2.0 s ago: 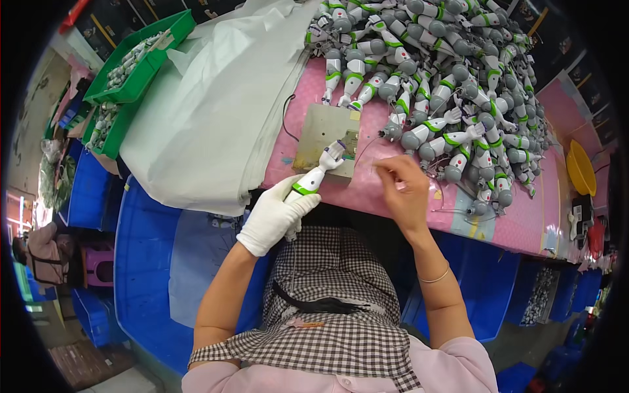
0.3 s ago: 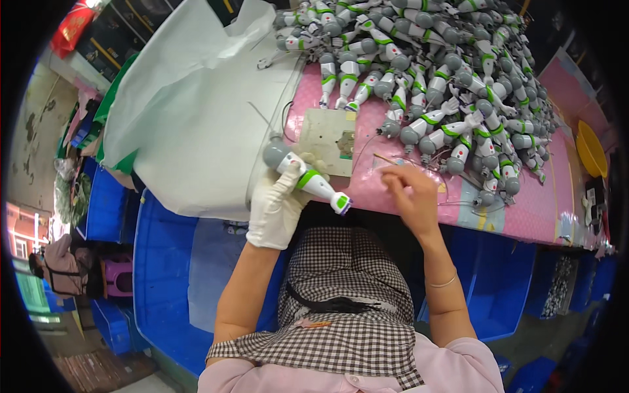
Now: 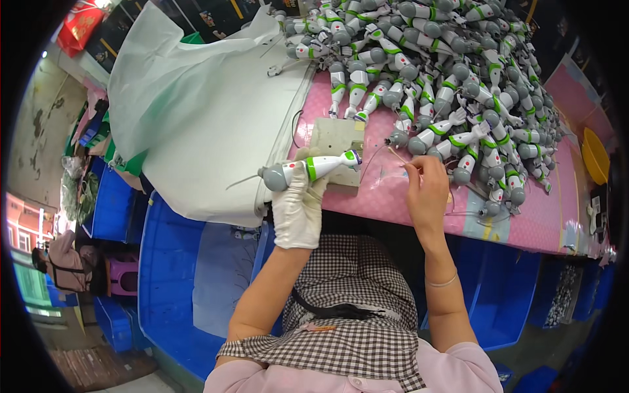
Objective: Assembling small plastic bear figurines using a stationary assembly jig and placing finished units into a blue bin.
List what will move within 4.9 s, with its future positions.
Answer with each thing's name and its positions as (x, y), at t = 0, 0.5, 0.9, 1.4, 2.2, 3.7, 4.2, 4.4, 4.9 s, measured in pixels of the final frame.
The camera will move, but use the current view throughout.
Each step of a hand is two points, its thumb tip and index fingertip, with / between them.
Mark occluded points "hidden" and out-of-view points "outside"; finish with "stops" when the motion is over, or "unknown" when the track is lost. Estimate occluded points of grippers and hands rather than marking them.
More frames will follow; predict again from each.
white and green toy arm: (311, 169) (314, 176) (314, 176) (314, 176) (320, 199) (334, 198) (238, 217) (196, 239) (242, 250)
thin wooden stick: (398, 156) (342, 170) (342, 171) (341, 171) (394, 162) hidden (395, 163) stops
left hand: (303, 164)/(298, 157) (311, 173)/(311, 166) (308, 172)/(308, 167) (306, 173)/(306, 168) (286, 166)/(329, 165) (340, 179)/(344, 179) (232, 202)/(239, 202) (186, 233)/(185, 234) (241, 244)/(242, 250)
right hand: (409, 168)/(413, 166) (350, 188)/(347, 173) (352, 188)/(348, 174) (353, 189)/(349, 175) (404, 163)/(404, 156) (367, 157)/(368, 171) (400, 128)/(396, 122) (422, 110)/(410, 101) (432, 112)/(410, 102)

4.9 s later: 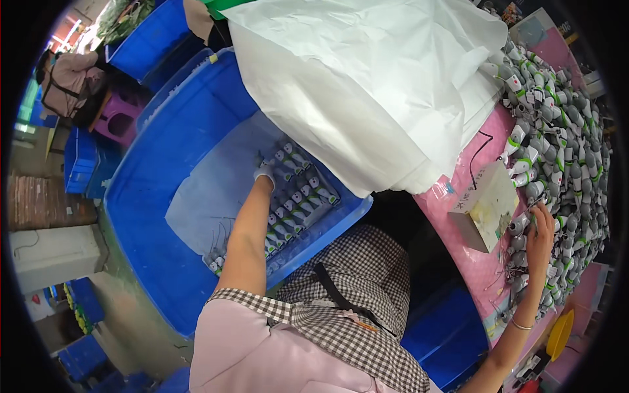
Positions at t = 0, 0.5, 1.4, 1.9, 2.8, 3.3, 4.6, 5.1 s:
white and green toy arm: (528, 220) (525, 223) (486, 217) (468, 229) (466, 231) (465, 229) (461, 226) (460, 231)
thin wooden stick: (509, 252) (509, 252) (509, 252) (509, 249) (493, 241) (489, 244) (486, 240) (505, 235)
left hand: (271, 159)/(266, 164) (281, 155)/(273, 152) (477, 259)/(482, 245) (464, 245)/(465, 261) (459, 230)/(467, 265) (457, 229)/(466, 263) (456, 228)/(459, 260) (450, 269)/(451, 248)
right hand: (539, 230)/(537, 209) (535, 239)/(537, 223) (502, 250)/(509, 249) (501, 248)/(504, 250) (482, 247)/(490, 241) (480, 251)/(490, 245) (478, 253)/(486, 250) (504, 242)/(507, 239)

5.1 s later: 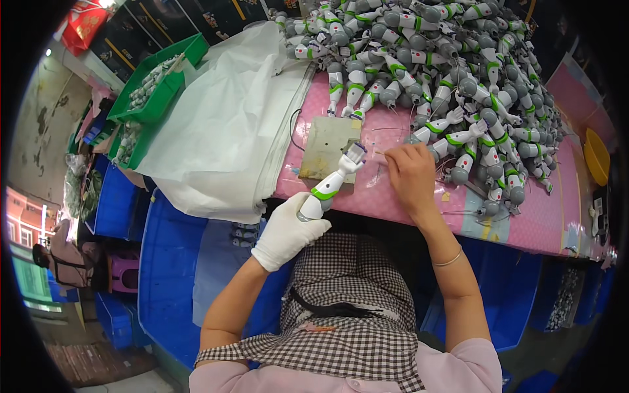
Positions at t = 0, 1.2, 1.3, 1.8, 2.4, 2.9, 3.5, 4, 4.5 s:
white and green toy arm: (325, 191) (318, 205) (322, 218) (338, 239) (333, 197) (298, 215) (239, 280) (251, 250) hidden
white and green toy arm: hidden hidden hidden hidden hidden hidden hidden (449, 76) (361, 128)
left hand: (327, 223)/(322, 209) (287, 168)/(333, 173) (297, 175)/(344, 185) (346, 219)/(359, 226) (334, 173)/(343, 174) (294, 188)/(306, 194) (226, 272)/(227, 275) (248, 242)/(245, 249) (197, 224)/(213, 221)
right hand: (391, 159)/(390, 154) (368, 195)/(362, 192) (375, 161)/(363, 159) (377, 153)/(367, 153) (361, 153)/(361, 166) (373, 125)/(375, 127) (401, 57)/(407, 45) (459, 67)/(461, 58) (390, 136)/(384, 134)

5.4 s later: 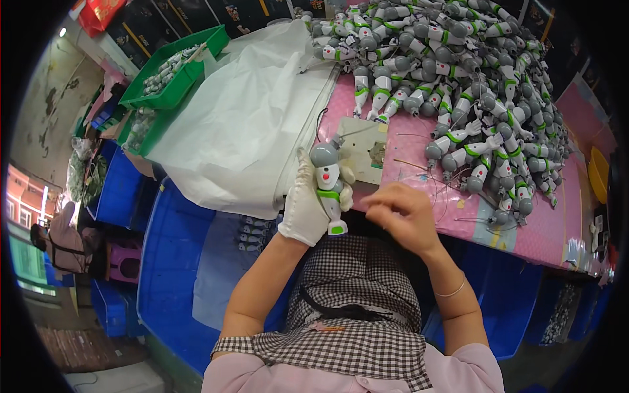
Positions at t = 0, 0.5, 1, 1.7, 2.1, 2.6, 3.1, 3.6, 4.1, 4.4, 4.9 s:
white and green toy arm: (329, 192) (348, 232) (348, 197) (350, 194) (203, 237) (243, 263) hidden hidden hidden hidden hidden
white and green toy arm: hidden hidden hidden hidden hidden (532, 96) (442, 143) (355, 180) (348, 185) (343, 203) (356, 237)
left hand: (297, 152)/(344, 154) (350, 205)/(369, 211) (355, 176)/(362, 178) (360, 178)/(364, 181) (198, 227)/(194, 225) (242, 255)/(241, 263) (223, 246)/(220, 246) (352, 164)/(351, 147) (320, 159)/(350, 151) (314, 165)/(356, 167) (337, 195)/(376, 209)
right hand: (372, 208)/(366, 194) (413, 157)/(401, 151) (386, 158)/(383, 167) (391, 158)/(392, 163) (506, 113)/(512, 95) (529, 104)/(537, 95) (436, 159)/(445, 125) (363, 202)/(366, 175) (354, 247)/(352, 223) (401, 188)/(389, 183) (419, 160)/(407, 153)

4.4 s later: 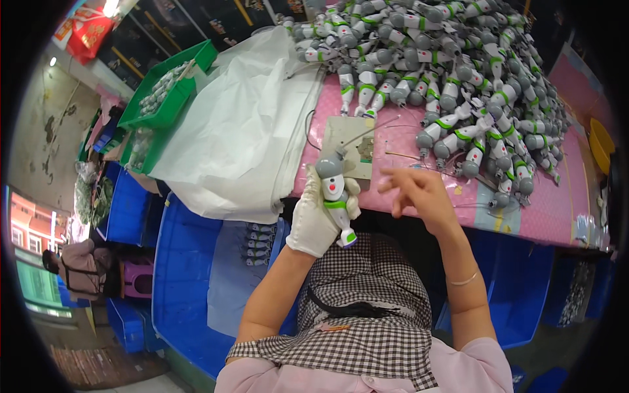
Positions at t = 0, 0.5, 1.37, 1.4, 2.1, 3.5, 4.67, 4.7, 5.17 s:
white and green toy arm: (336, 202) (352, 238) (350, 201) (350, 202) (345, 203) hidden hidden hidden hidden
white and green toy arm: hidden hidden hidden hidden hidden hidden (355, 183) (354, 183) (337, 232)
left hand: (304, 167)/(345, 166) (329, 195)/(371, 205) (356, 182)/(359, 177) (357, 181)/(359, 177) (353, 182)/(357, 178) (206, 248)/(206, 248) (333, 147)/(364, 145) (328, 149)/(360, 147) (325, 197)/(358, 204)
right hand: (392, 182)/(381, 178) (409, 152)/(396, 146) (379, 158)/(383, 158) (379, 158)/(382, 158) (381, 161)/(384, 162) (441, 125)/(440, 118) (370, 237)/(363, 219) (368, 238)/(359, 221) (392, 148)/(383, 140)

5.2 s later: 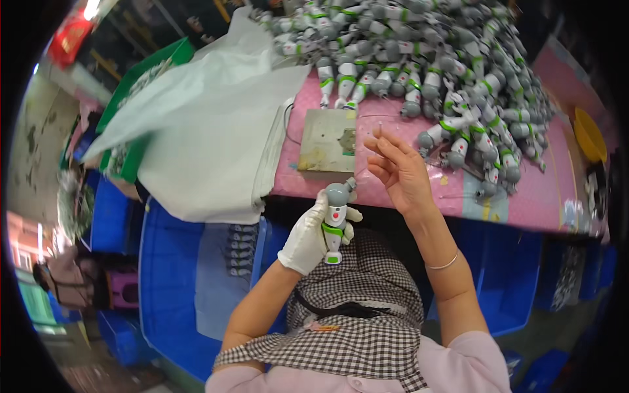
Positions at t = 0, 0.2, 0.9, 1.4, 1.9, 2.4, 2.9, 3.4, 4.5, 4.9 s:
white and green toy arm: (334, 227) (364, 220) (342, 186) (340, 186) (323, 202) (231, 267) (249, 276) hidden hidden hidden
white and green toy arm: hidden hidden hidden hidden hidden hidden (440, 71) hidden (324, 163) (309, 176)
left hand: (322, 191)/(355, 198) (385, 217)/(384, 196) (357, 168)/(360, 170) (347, 162)/(357, 167) (342, 197)/(343, 186) (222, 257)/(222, 260) (244, 268)/(244, 275) (212, 220)/(214, 220) (304, 153)/(314, 146) (302, 175)/(289, 160)
right hand: (390, 141)/(380, 133) (422, 146)/(413, 135) (382, 146)/(383, 146) (377, 150)/(381, 149) (389, 118)/(386, 113) (425, 83)/(403, 67) (432, 74)/(425, 60) (433, 84)/(429, 73) (369, 188)/(353, 172) (387, 165)/(384, 159)

